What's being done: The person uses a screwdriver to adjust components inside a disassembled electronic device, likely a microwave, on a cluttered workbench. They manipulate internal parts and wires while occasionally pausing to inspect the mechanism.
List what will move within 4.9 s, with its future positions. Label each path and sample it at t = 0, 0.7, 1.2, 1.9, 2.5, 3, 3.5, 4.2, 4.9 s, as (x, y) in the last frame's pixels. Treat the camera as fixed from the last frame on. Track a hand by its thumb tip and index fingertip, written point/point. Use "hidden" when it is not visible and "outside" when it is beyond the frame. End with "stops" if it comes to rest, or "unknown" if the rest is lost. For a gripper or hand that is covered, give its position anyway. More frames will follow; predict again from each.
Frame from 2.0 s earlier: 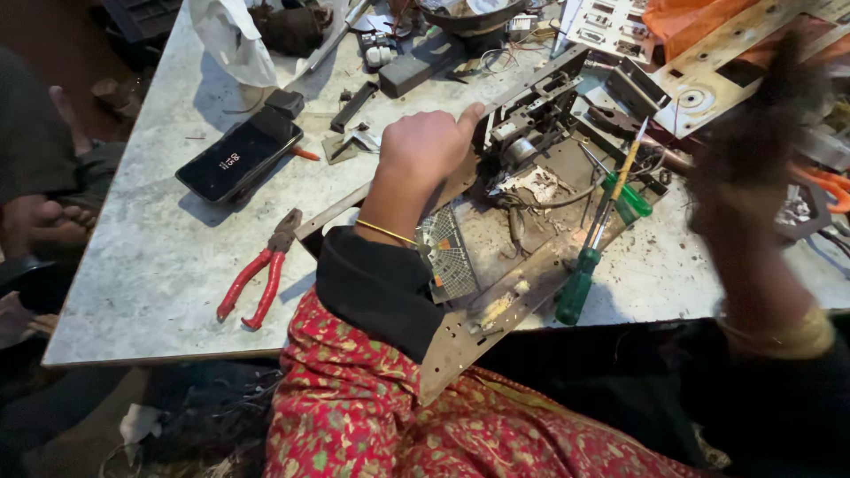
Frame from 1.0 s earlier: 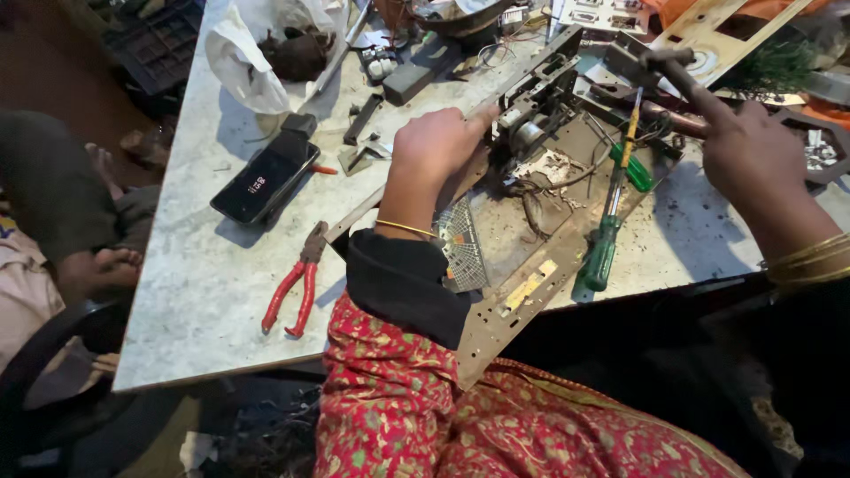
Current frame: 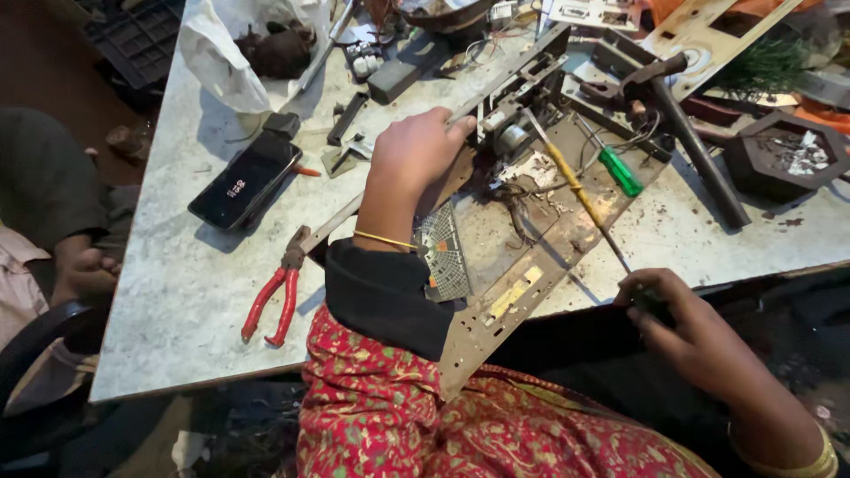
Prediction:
long screwdriver with green handle and yellow-wrapped shaft: (598, 223) (599, 218) (722, 64) (727, 98) stops
left hand: (470, 124)/(447, 128) (467, 127)/(445, 126) (466, 129)/(444, 127) (464, 125)/(429, 102) (481, 264)/(463, 209) (423, 307)/(416, 258) (383, 325)/(338, 288) (379, 366)/(385, 367) (417, 365)/(439, 378)
right hand: (631, 318)/(625, 289) (626, 307)/(625, 243) (732, 125)/(741, 105) (673, 138)/(679, 117) (678, 131)/(684, 111) (682, 131)/(685, 107) (675, 138)/(683, 104) (674, 134)/(676, 110) (674, 135)/(678, 103)

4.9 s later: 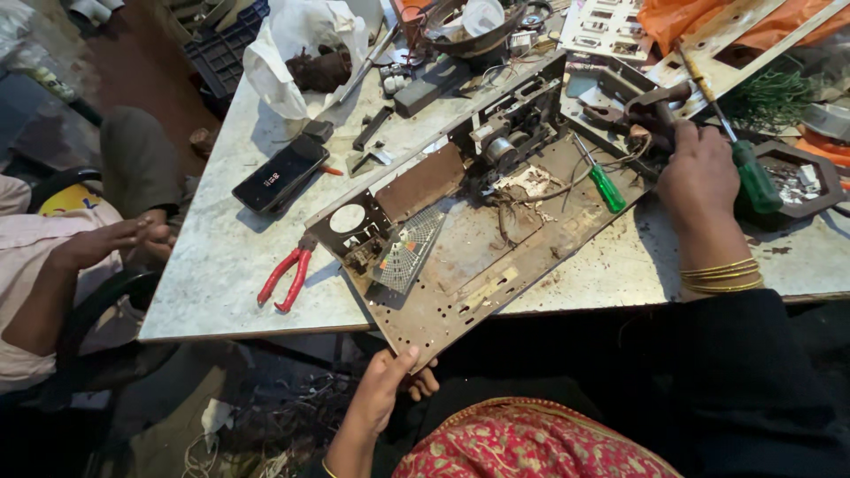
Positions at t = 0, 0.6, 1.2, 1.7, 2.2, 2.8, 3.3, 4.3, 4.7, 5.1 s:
open metal device chassis: (481, 212) (480, 221) (481, 246) (461, 234) (452, 243) (463, 260) (462, 266) (480, 265) (474, 241) (474, 241)
grey cable with end connectors: (572, 185) (572, 185) (572, 185) (572, 185) (572, 185) (572, 185) (530, 240) (557, 225) (486, 321) (474, 356)
left hand: (411, 348)/(431, 365) (394, 359)/(418, 375) (428, 389)/(442, 391) (395, 380)/(399, 384) (350, 309)/(328, 291) (361, 306)/(341, 297) (355, 300)/(347, 297) (401, 326)/(395, 312) (489, 331)/(491, 280) (449, 324)/(457, 306)
right hand: (674, 157)/(679, 127) (697, 160)/(692, 141) (562, 234)/(572, 221) (555, 289)/(563, 289) (572, 289)/(577, 294) (585, 282)/(586, 292) (573, 256)/(575, 274) (609, 200)/(613, 198) (510, 327)/(491, 305) (614, 209)/(610, 196)

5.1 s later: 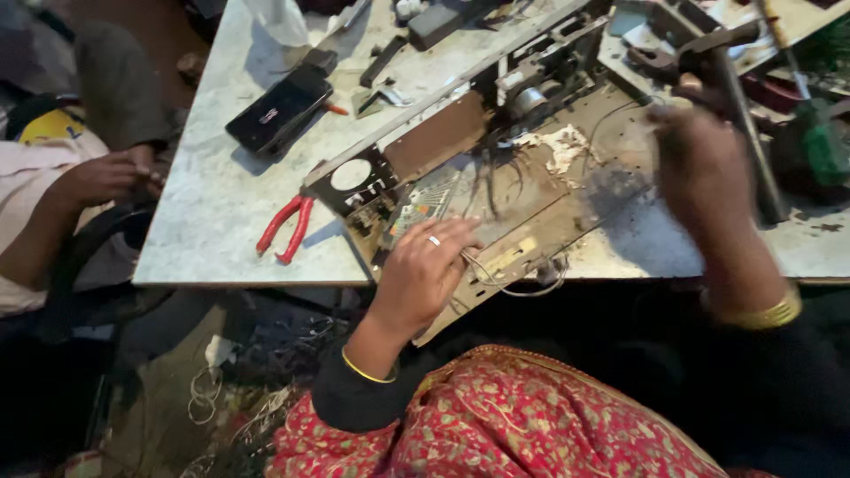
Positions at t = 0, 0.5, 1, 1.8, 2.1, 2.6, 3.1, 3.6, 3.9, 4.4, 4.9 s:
open metal device chassis: (491, 179) (491, 179) (491, 179) (491, 179) (491, 179) (491, 179) (491, 179) (489, 171) (476, 169) (479, 176) (476, 200)
grey cable with end connectors: (502, 287) (393, 264) (343, 271) (299, 306) (325, 289) (337, 284) (378, 295) hidden hidden hidden hidden
brown sheathed cable with frayed wires: (486, 175) (486, 175) (486, 175) (486, 175) (486, 175) (498, 207) (506, 213) (657, 163) (587, 137) (569, 230) (499, 257)
left hand: (461, 259)/(472, 240) (412, 261)/(424, 267) (382, 267)/(400, 285) (321, 313)/(357, 327) (326, 297)/(363, 332) (328, 288)/(364, 325) (382, 300)/(412, 300) (384, 299)/(381, 304) (396, 313)/(417, 320) (416, 326)/(439, 336) (431, 364)/(450, 348)
right hand: (657, 132)/(653, 117) (737, 146)/(735, 127) (735, 147)/(730, 135) (578, 195)/(573, 176) (475, 253)/(451, 213) (493, 245)/(486, 229) (501, 241)/(498, 230) (829, 101)/(795, 117) (688, 86)/(671, 80) (628, 263)/(668, 192) (564, 246)/(550, 216)

